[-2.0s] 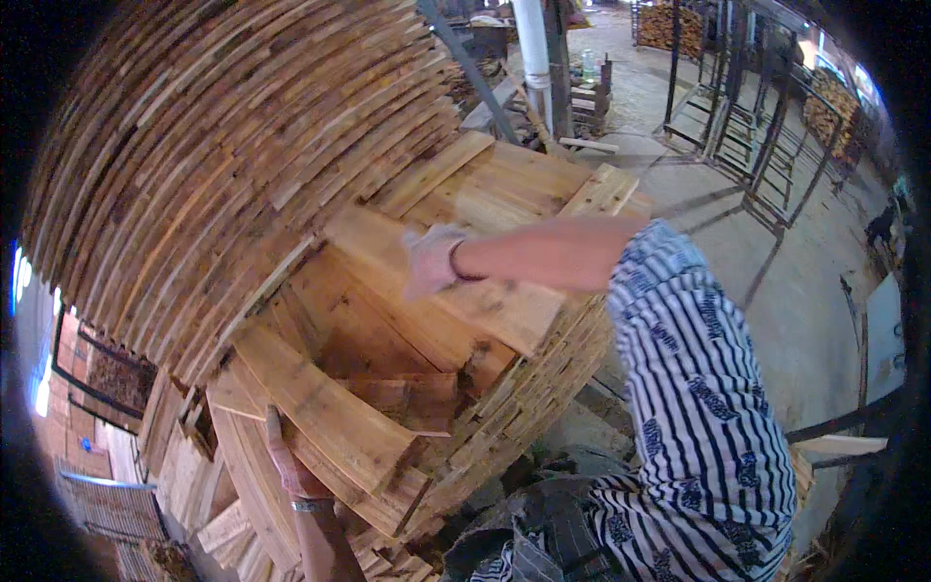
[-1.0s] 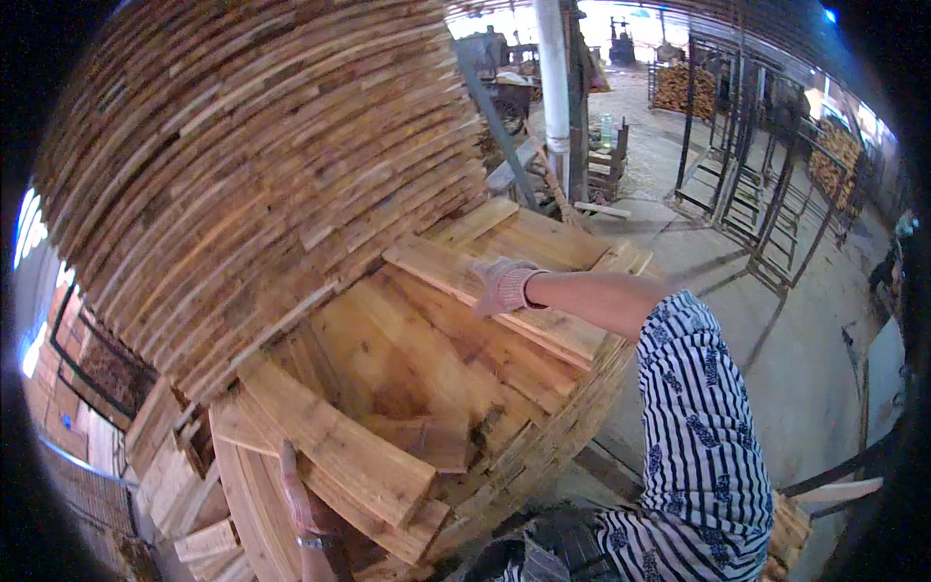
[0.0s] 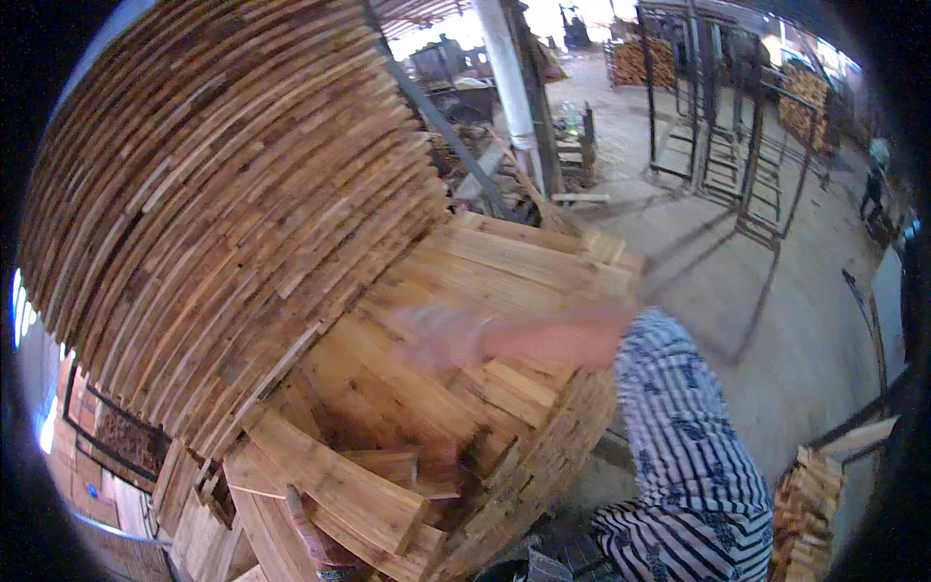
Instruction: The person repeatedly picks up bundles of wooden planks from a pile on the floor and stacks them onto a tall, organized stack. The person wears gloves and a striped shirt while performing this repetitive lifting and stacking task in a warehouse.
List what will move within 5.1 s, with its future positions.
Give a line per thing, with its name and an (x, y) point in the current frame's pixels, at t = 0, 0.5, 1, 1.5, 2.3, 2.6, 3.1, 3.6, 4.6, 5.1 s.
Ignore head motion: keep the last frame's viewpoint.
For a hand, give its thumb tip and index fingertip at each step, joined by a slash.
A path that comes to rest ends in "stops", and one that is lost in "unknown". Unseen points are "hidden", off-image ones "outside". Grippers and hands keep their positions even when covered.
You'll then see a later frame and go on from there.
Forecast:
flat wooden plank: (337, 477) (363, 440) (530, 230) (518, 242) (540, 248) (540, 248) (540, 248) (540, 248) hidden hidden
light wooden plank: (327, 517) (333, 504) (326, 505) (367, 508) (161, 376) (153, 347) (222, 457) (323, 439) (292, 422) (298, 440)
narrow wooden planks: hidden hidden hidden hidden (133, 361) (247, 329) (648, 315) (616, 311) (501, 305) (466, 323)
left hand: (286, 495)/(313, 470) (286, 489)/(307, 468) (291, 501)/(306, 480) (303, 496)/(316, 482) (249, 472)/(187, 419) (190, 426)/(191, 396) (230, 487)/(214, 454) (347, 495)/(296, 435) (300, 431)/(285, 397) (287, 448)/(268, 414)
right hand: (396, 354)/(388, 316) (341, 463)/(321, 429) (537, 246)/(533, 232) (516, 263)/(510, 240) (276, 513)/(231, 411) (296, 428)/(295, 331) (638, 320)/(629, 305) (593, 320)/(623, 308) (561, 320)/(534, 289) (516, 321)/(462, 305)

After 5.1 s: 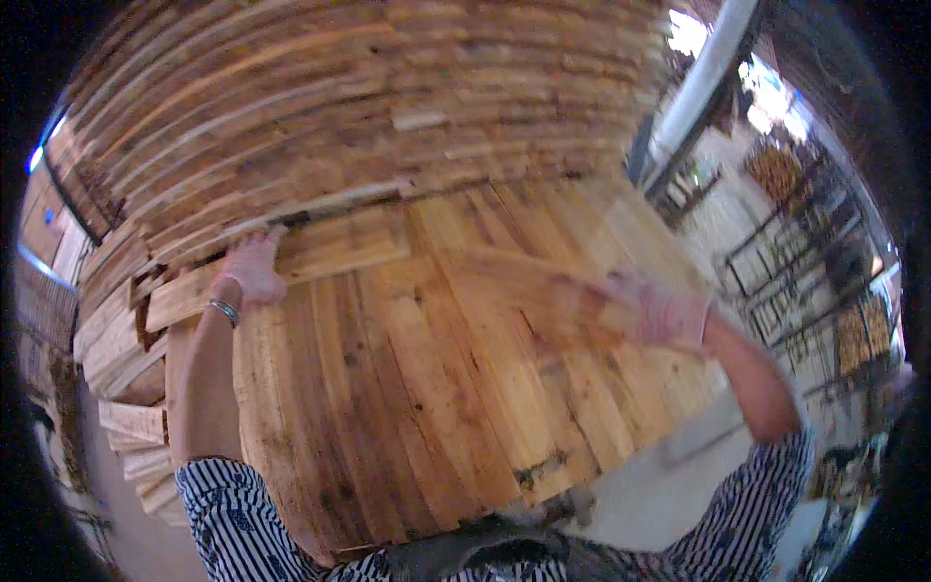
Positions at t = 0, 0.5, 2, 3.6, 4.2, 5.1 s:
light wooden plank: (284, 266) (286, 236) hidden (274, 251) stops
narrow wooden planks: (582, 295) (488, 202) (244, 345) (424, 299) (535, 335) (614, 373)
knotted wooden plank: hidden hidden outside (268, 482) (330, 432) (323, 443)
left hand: (274, 281)/(274, 225) (264, 272)/(255, 215) outside/(341, 579) (262, 566)/(201, 507) (341, 499)/(331, 438) (348, 507)/(329, 450)
right hand: (627, 335)/(594, 278) (511, 212)/(496, 183) (279, 364)/(246, 307) (517, 351)/(508, 290) (578, 364)/(555, 300) (664, 375)/(623, 336)

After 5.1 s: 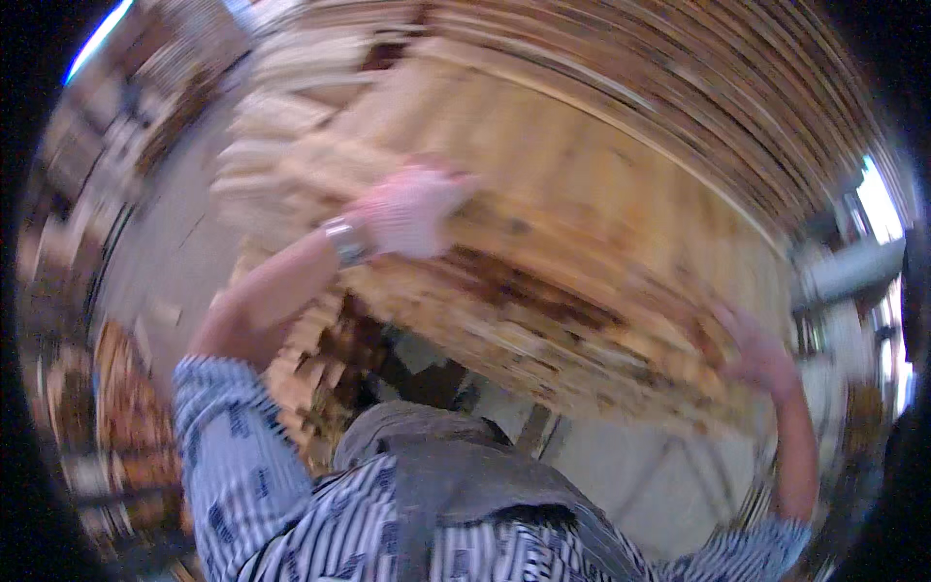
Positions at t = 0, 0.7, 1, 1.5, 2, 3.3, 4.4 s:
knotted wooden plank: (444, 215) (487, 219) stops
large bundle of wooden planks: (269, 355) (269, 355) (269, 355) (277, 350) (268, 354) (284, 391) (574, 184)
left hand: (445, 236)/(477, 187) (351, 398)/(352, 388) (322, 417)/(342, 412) (328, 417)/(342, 417) (299, 435)/(305, 441) (294, 455)/(304, 449) (509, 120)/(530, 130)
right hand: (717, 365)/(712, 300) (452, 388)/(455, 395) (356, 344)/(362, 362) (345, 349)/(365, 356) (324, 382)/(328, 379) (319, 405)/(323, 411) (661, 172)/(641, 151)

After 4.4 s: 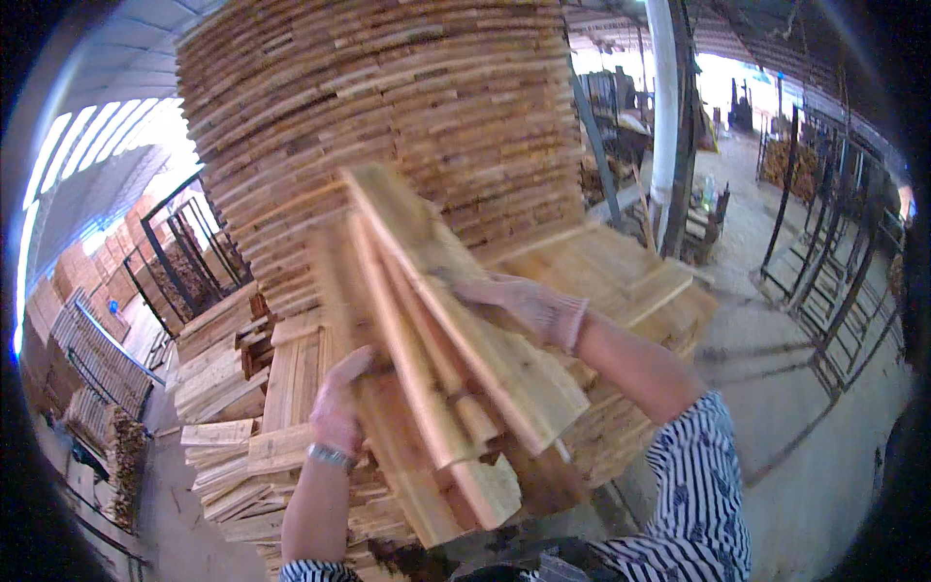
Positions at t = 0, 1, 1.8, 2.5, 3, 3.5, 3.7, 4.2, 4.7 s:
large bundle of wooden planks: (436, 349) (490, 344) (424, 374) (427, 365) (429, 374) (422, 365) (423, 363) (426, 367) (406, 366)
left hand: (370, 348)/(387, 342) (378, 346)/(344, 334) (301, 371)/(289, 361) (333, 376)/(309, 344) (425, 344)/(399, 324) (298, 388)/(280, 375) (305, 387)/(287, 381) (307, 391)/(297, 393) (301, 402)/(290, 405)
right hand: (466, 295)/(455, 291) (505, 262)/(515, 239) (344, 387)/(360, 365) (467, 329)/(486, 285) (458, 358)/(482, 307) (450, 343)/(456, 301) (452, 334)/(461, 299) (397, 354)/(413, 317) (374, 357)/(395, 336)

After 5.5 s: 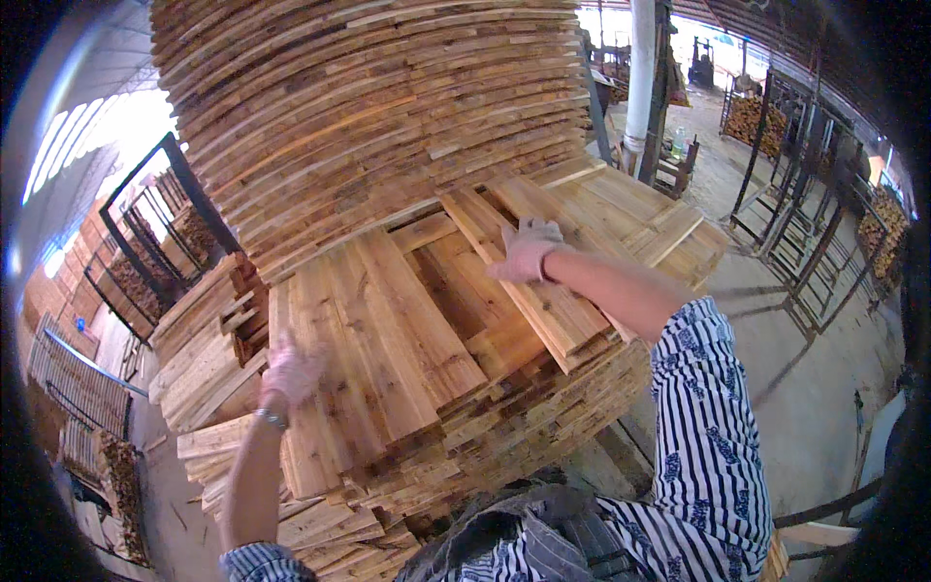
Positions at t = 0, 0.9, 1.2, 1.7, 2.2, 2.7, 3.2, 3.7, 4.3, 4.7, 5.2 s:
large bundle of wooden planks: (487, 298) (453, 315) (469, 309) (507, 296) (517, 303) (507, 312) (491, 298) (498, 297) (491, 291) (475, 310) (475, 310)
left hand: (323, 360)/(285, 339) (339, 347)/(305, 333) (342, 347)/(309, 334) (331, 350)/(301, 337) (327, 356)/(299, 341) unknown
right hand: (480, 272)/(492, 228) (425, 298)/(435, 263) (468, 277)/(479, 250) (552, 266)/(550, 220) (587, 258)/(582, 220) (574, 270)/(581, 223) (539, 251)/(535, 209) (541, 236)/(542, 206) (528, 208)/(542, 203) (622, 220)/(627, 201) (632, 285)/(653, 257)

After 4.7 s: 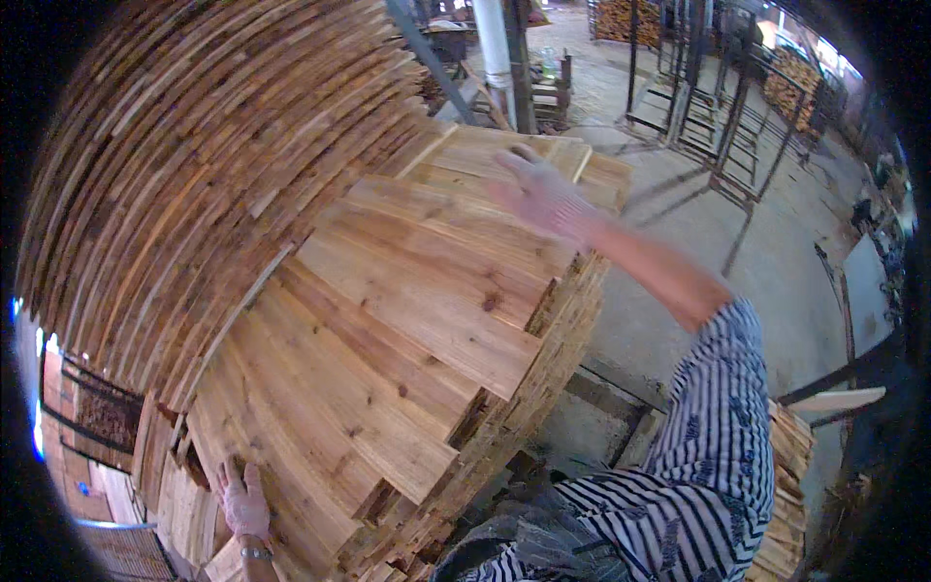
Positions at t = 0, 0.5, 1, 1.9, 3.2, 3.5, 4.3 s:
left hand: (249, 471)/(226, 461) (245, 467)/(224, 458) (254, 464)/(229, 455) (251, 505)/(240, 484) outside outside outside
right hand: (499, 189)/(502, 159) (533, 278)/(553, 228) (458, 433)/(443, 391) (407, 540)/(363, 535) (541, 482)/(535, 476) (531, 534)/(529, 523) outside

